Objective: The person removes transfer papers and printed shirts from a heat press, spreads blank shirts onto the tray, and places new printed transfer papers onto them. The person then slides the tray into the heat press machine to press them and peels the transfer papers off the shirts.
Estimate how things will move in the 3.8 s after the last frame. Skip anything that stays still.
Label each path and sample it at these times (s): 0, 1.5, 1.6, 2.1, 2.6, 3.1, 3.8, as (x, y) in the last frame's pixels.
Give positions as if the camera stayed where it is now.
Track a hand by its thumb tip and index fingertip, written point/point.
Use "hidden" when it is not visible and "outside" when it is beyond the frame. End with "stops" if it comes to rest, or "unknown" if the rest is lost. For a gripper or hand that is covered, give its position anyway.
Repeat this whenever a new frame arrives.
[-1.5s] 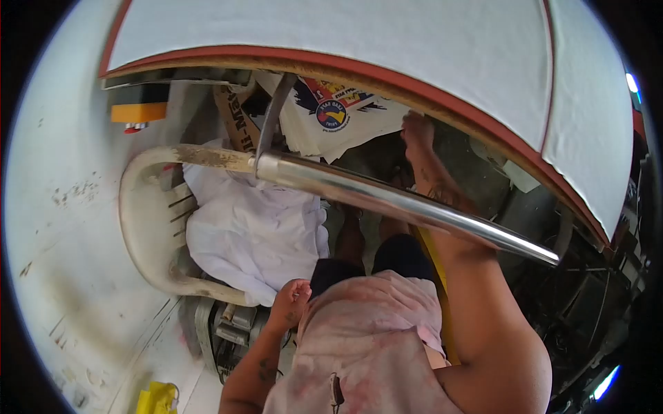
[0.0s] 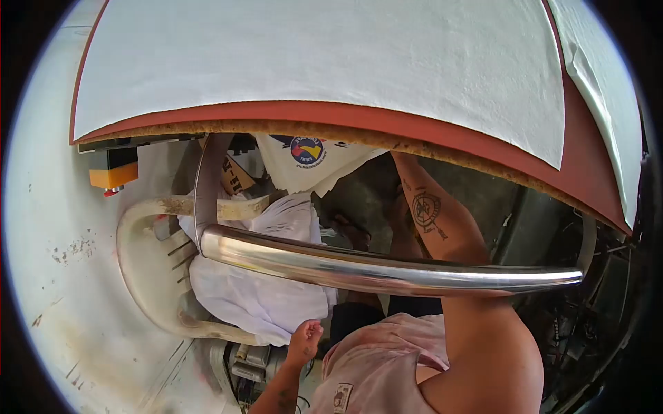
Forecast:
printed transfer paper: (316, 150) outside (298, 15) (495, 25) hidden hidden hidden
printed transfer paper: hidden (291, 18) (300, 41) (208, 107) (315, 15) stops
left hand: (321, 329)/(318, 324) (125, 271)/(131, 219) (144, 258)/(150, 224) (145, 316)/(106, 281) (633, 150)/(623, 102) (624, 170)/(613, 130) (573, 289)/(562, 272)
right hand: (394, 122)/(406, 111) (592, 224)/(562, 146) (558, 146)/(532, 125) unknown

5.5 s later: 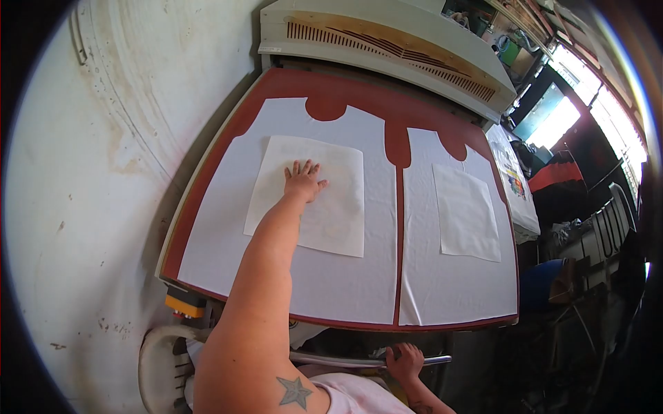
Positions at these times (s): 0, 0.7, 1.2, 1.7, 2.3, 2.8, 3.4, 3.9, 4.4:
printed transfer paper: (309, 194) (307, 180) (308, 177) (306, 179) (325, 189) stops
red heat press tray with metal handle: (373, 189) (373, 189) (373, 189) (373, 189) (383, 194) (377, 195) (384, 197) (388, 189) (390, 169)
left hand: (325, 184)/(316, 166) (327, 172)/(317, 154) (327, 178)/(316, 159) (324, 197)/(313, 176) (369, 314)/(362, 287) (339, 365)/(332, 354) (177, 310)/(178, 309) (178, 348)/(181, 350) (186, 362)/(186, 360)
right hand: (390, 351)/(396, 349) (391, 351)/(396, 350) (391, 351)/(396, 349) (391, 351)/(395, 349) (383, 369)/(393, 356) (368, 372)/(383, 360) (364, 361)/(381, 349) (364, 349)/(382, 340) (372, 293)/(389, 287)

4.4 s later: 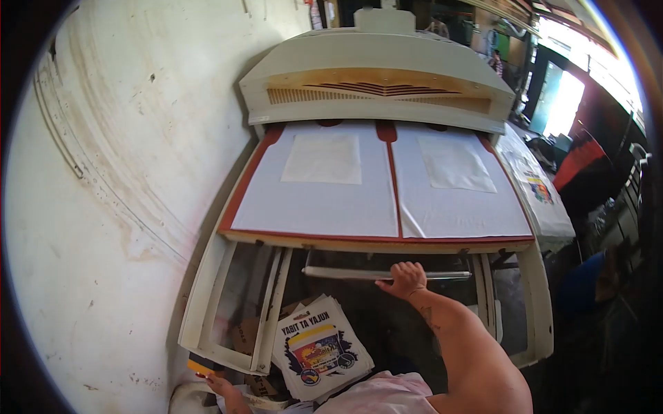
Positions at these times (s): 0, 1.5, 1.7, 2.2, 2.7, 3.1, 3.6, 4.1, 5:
red heat press tray with metal handle: (381, 176) (342, 129) (341, 128) (368, 132) stops
left hand: (205, 371)/(207, 374) (209, 361)/(214, 355) (209, 359)/(215, 355) (209, 337)/(215, 342) (336, 405)/(333, 408) outside outside outside outside
right hand: (379, 282)/(398, 275) (370, 137)/(382, 133) (370, 136)/(381, 133) (325, 189)/(320, 181) (392, 336)/(391, 335) (376, 311)/(377, 311) outside outside (277, 330)/(277, 325)

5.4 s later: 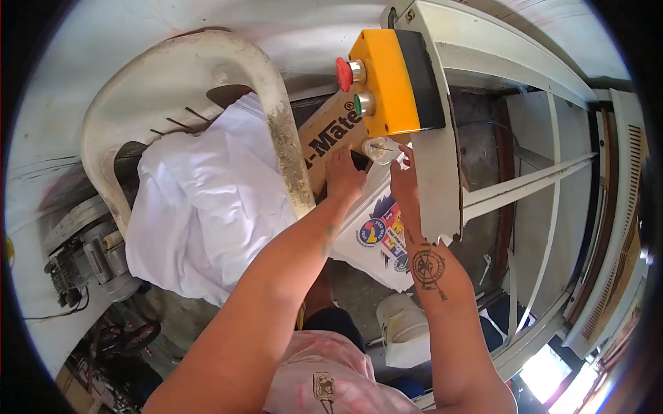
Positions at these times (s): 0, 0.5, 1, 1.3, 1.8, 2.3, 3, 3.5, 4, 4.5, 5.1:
clear plastic cup of food: (379, 149) (383, 159) (314, 341) outside outside hidden hidden hidden hidden hidden hidden
blue plastic spoon: (384, 148) (387, 160) (351, 353) outside outside outside hidden hidden hidden hidden hidden
left hand: (363, 171)/(350, 146) (386, 172)/(379, 149) (325, 329)/(313, 303) outside outside outside unknown
right hand: (393, 162)/(401, 150) (394, 172)/(400, 163) (365, 360)/(369, 357) outside outside unknown

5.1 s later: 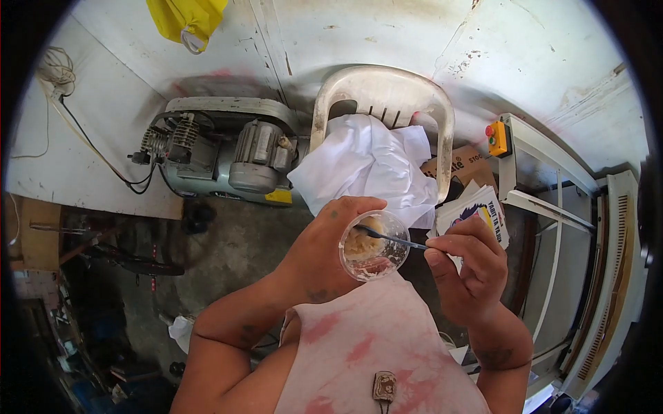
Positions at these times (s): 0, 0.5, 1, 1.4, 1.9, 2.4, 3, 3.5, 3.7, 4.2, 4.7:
clear plastic cup of food: (374, 245) (364, 245) (357, 248) (368, 259) (346, 280) (315, 267) (341, 379) (372, 302) (392, 262) (479, 280) (462, 216)
blue plastic spoon: (392, 238) (369, 261) (377, 246) (388, 244) (369, 256) (343, 254) outside (481, 332) (422, 263) (503, 276) (463, 217)
left hand: (384, 269)/(379, 207) (373, 270)/(364, 209) (363, 272)/(355, 222) (369, 284)/(358, 243) (348, 310)/(337, 273) (321, 292)/(303, 244) (352, 390)/(382, 353) (386, 323)/(395, 263) (407, 285)/(403, 234) (478, 290)/(494, 263) (467, 224)/(467, 208)
right hand: (431, 252)/(434, 244) (401, 272)/(402, 267) (412, 238)/(408, 241) (404, 236)/(407, 238) (384, 256)/(378, 242) (369, 237)/(367, 241) (448, 408)/(438, 392) (520, 273)/(513, 272) (443, 267)/(446, 259) (511, 285)/(514, 277) (501, 288)/(499, 289)

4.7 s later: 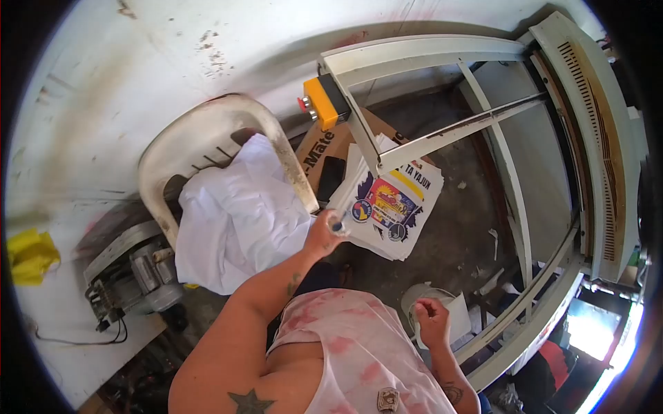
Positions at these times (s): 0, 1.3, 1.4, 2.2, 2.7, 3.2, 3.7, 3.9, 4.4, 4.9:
clear plastic cup of food: (338, 225) (364, 135) stops
blue plastic spoon: (338, 226) (364, 134) (364, 134) hidden hidden hidden hidden hidden hidden hidden
left hand: (346, 232)/(337, 213) (356, 149)/(352, 136) (350, 161)/(348, 149) (338, 271)/(327, 268) (396, 313)/(389, 308) (299, 363)/(301, 356) (307, 353)/(305, 346) (325, 335)/(319, 327) (247, 337)/(241, 332) (270, 327)/(263, 322)
right hand: (418, 304)/(418, 301) (383, 307)/(381, 309) (382, 313)/(381, 315) (397, 354)/(394, 354) (437, 398)/(431, 397) (484, 387)/(473, 391) (488, 385)/(487, 385) (466, 325)/(467, 321) (399, 252)/(400, 254) (399, 252)/(398, 255)

